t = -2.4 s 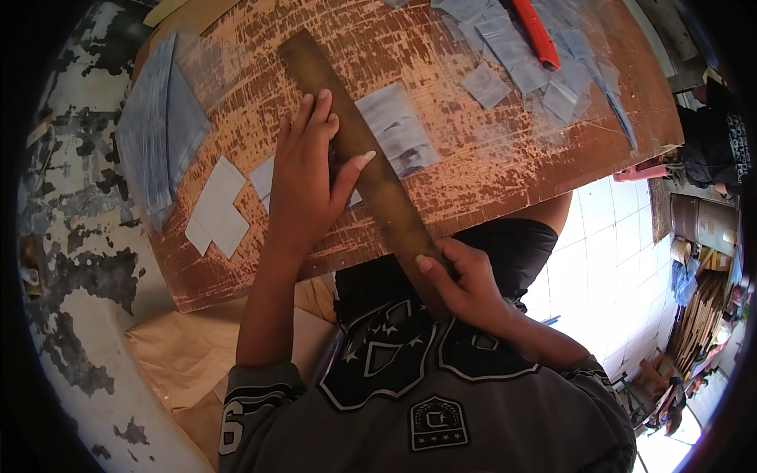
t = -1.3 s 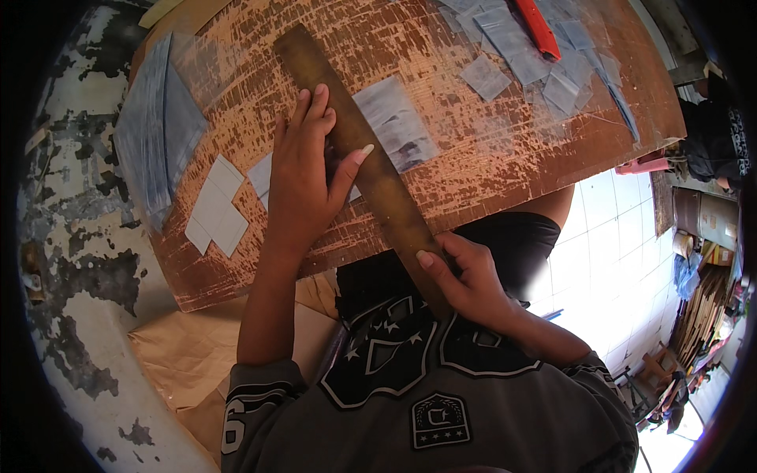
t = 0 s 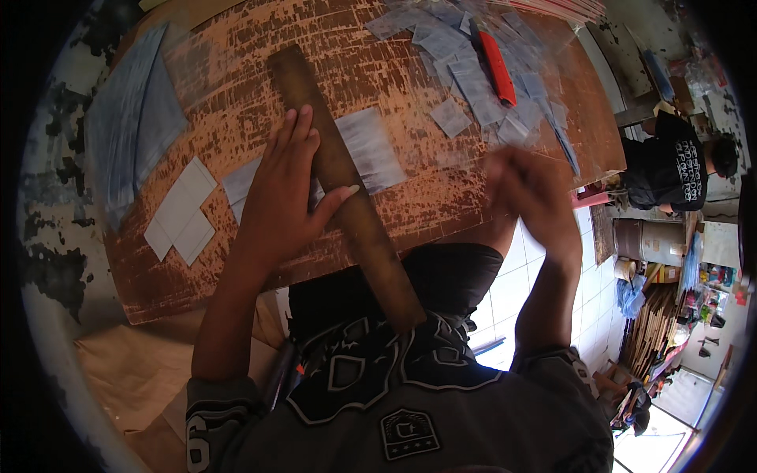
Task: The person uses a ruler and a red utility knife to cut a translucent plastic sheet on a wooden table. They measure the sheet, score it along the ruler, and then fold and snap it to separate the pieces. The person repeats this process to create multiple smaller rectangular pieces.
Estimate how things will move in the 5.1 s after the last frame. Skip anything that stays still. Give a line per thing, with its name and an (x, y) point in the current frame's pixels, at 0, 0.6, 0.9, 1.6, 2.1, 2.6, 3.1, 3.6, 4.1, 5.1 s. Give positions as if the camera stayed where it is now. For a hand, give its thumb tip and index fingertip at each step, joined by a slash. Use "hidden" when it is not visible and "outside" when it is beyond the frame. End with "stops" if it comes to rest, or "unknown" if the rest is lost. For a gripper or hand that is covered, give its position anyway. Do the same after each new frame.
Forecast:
red utility knife: (496, 65) (500, 43) (492, 80) (533, 137) (557, 151) (522, 144) (487, 162) (450, 184) (385, 171) (409, 252)
right hand: (487, 171)/(481, 171) (500, 55)/(498, 31) (484, 103)/(485, 69) (510, 170)/(526, 141) (546, 150)/(549, 157) (530, 152)/(529, 120) (489, 180)/(490, 143) (437, 198)/(447, 162) (379, 174)/(376, 142) (414, 257)/(404, 226)

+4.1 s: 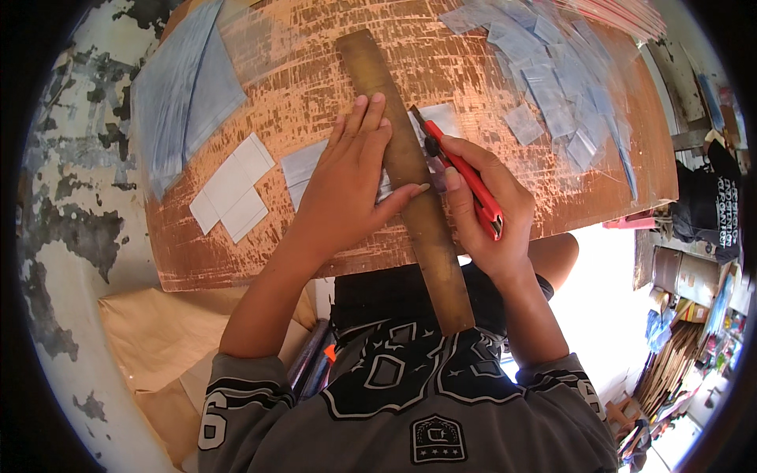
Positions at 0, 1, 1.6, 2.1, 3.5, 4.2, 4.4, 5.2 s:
red utility knife: (460, 173) (475, 258) (471, 173) (453, 177) (451, 171) (498, 265) (482, 194) (476, 252)
right hand: (450, 174)/(452, 140) (473, 262)/(471, 230) (464, 169)/(465, 138) (445, 177)/(443, 146) (444, 169)/(439, 139) (492, 262)/(489, 234) (475, 191)/(475, 159) (475, 251)/(470, 222)

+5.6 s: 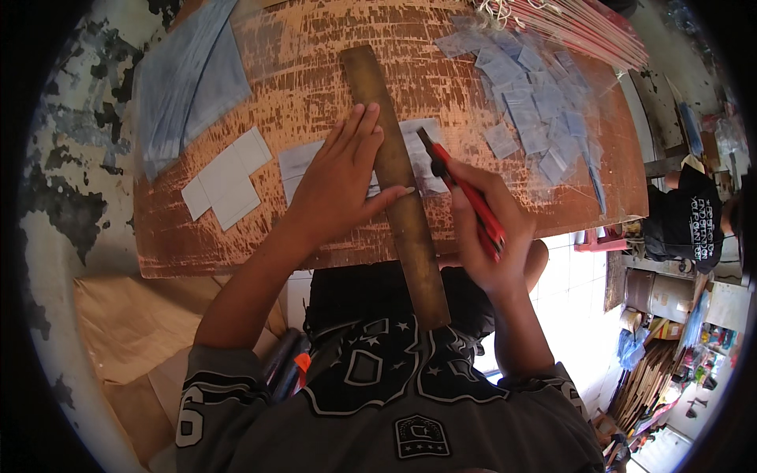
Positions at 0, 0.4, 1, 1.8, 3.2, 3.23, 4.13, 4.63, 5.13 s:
long brownish metal ruler: (399, 186) (399, 186) (399, 186) (399, 186) (399, 186) (399, 186) (445, 162) (498, 113) (494, 107)
red utility knife: (464, 195) (438, 173) (478, 260) (502, 155) (537, 109) stops
right hand: (457, 193)/(456, 166) (428, 174)/(426, 146) (469, 261)/(467, 233) (483, 164)/(490, 133) (547, 142)/(539, 105) (540, 155)/(533, 122) (478, 244)/(500, 214) (505, 180)/(535, 147) (450, 200)/(440, 173)

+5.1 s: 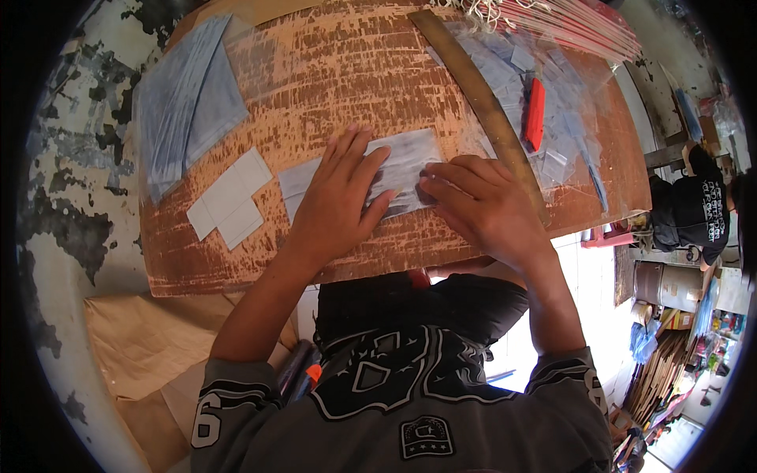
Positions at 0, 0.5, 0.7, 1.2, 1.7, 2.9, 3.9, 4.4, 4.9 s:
stack of translucent plastic strips: (364, 180) (366, 181) (365, 180) (363, 175) (353, 141) (346, 128) (344, 132) (352, 151) (356, 130)
left hand: (389, 192)/(385, 147) (388, 192)/(388, 153) (388, 190)/(387, 152) (384, 178)/(384, 148) (354, 151)/(343, 134) (299, 136)/(297, 130) (293, 141)/(294, 143) (284, 153)/(292, 144) (286, 143)/(290, 133)
right hand: (450, 208)/(438, 182) (442, 208)/(435, 194) (437, 208)/(436, 198) (440, 197)/(429, 182) (443, 134)/(418, 116) (406, 112)/(401, 94) (409, 121)/(401, 106) (420, 142)/(409, 132) (435, 128)/(425, 121)

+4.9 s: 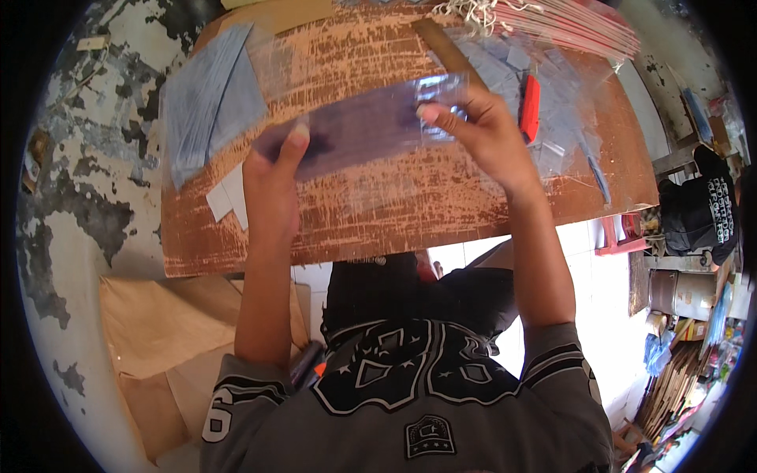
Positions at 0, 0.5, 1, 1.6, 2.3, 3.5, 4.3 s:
stack of translucent plastic strips: (361, 125) (284, 92) (283, 106) (312, 125) (345, 133) (356, 148) (377, 168)
single clear plastic strip: (364, 187) (364, 187) (354, 201) (397, 166) (354, 131) hidden hidden
left hand: (299, 134)/(303, 128) (220, 119)/(228, 111) (228, 130)/(235, 124) (261, 135)/(263, 127) (293, 136)/(300, 130) (318, 147)/(324, 140) (324, 185)/(331, 176)
right hand: (427, 119)/(421, 115) (400, 180)/(391, 149) (408, 207)/(399, 190) (433, 164)/(449, 109) (438, 114)/(436, 103) (394, 127)/(400, 113) (452, 141)/(455, 123)

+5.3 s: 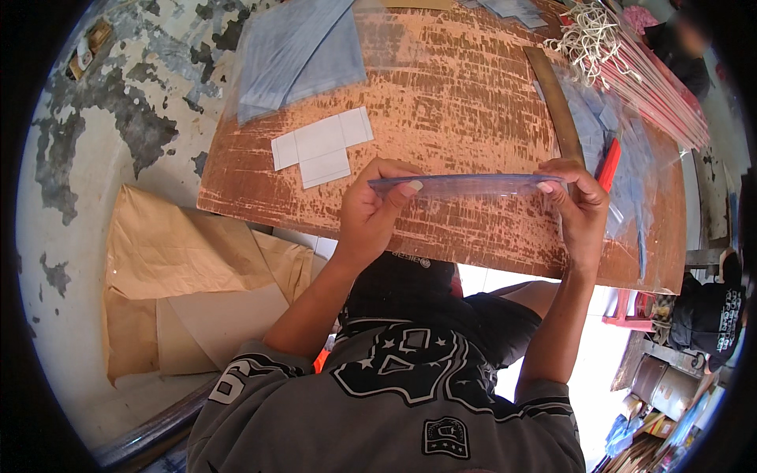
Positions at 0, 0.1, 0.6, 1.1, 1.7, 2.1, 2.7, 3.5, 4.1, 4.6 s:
stack of translucent plastic strips: (467, 186) (467, 187) (467, 186) (465, 182) (463, 179) (460, 179) (460, 181) (475, 185) (477, 186) (469, 167)
left hand: (412, 186)/(411, 180) (411, 187)/(409, 182) (399, 184)/(402, 178) (387, 181)/(394, 173) (389, 176)/(385, 159) (383, 178)/(388, 167) (387, 178)/(390, 172) (401, 142)/(409, 132) (406, 144)/(412, 130) (397, 152)/(398, 149)
right hand: (538, 186)/(546, 180) (538, 187)/(546, 181) (530, 190)/(537, 171) (516, 188)/(530, 160) (510, 183)/(522, 163) (509, 181)/(515, 169) (512, 177)/(521, 169) (535, 158)/(526, 148) (519, 180)/(519, 165) (512, 180)/(519, 172)

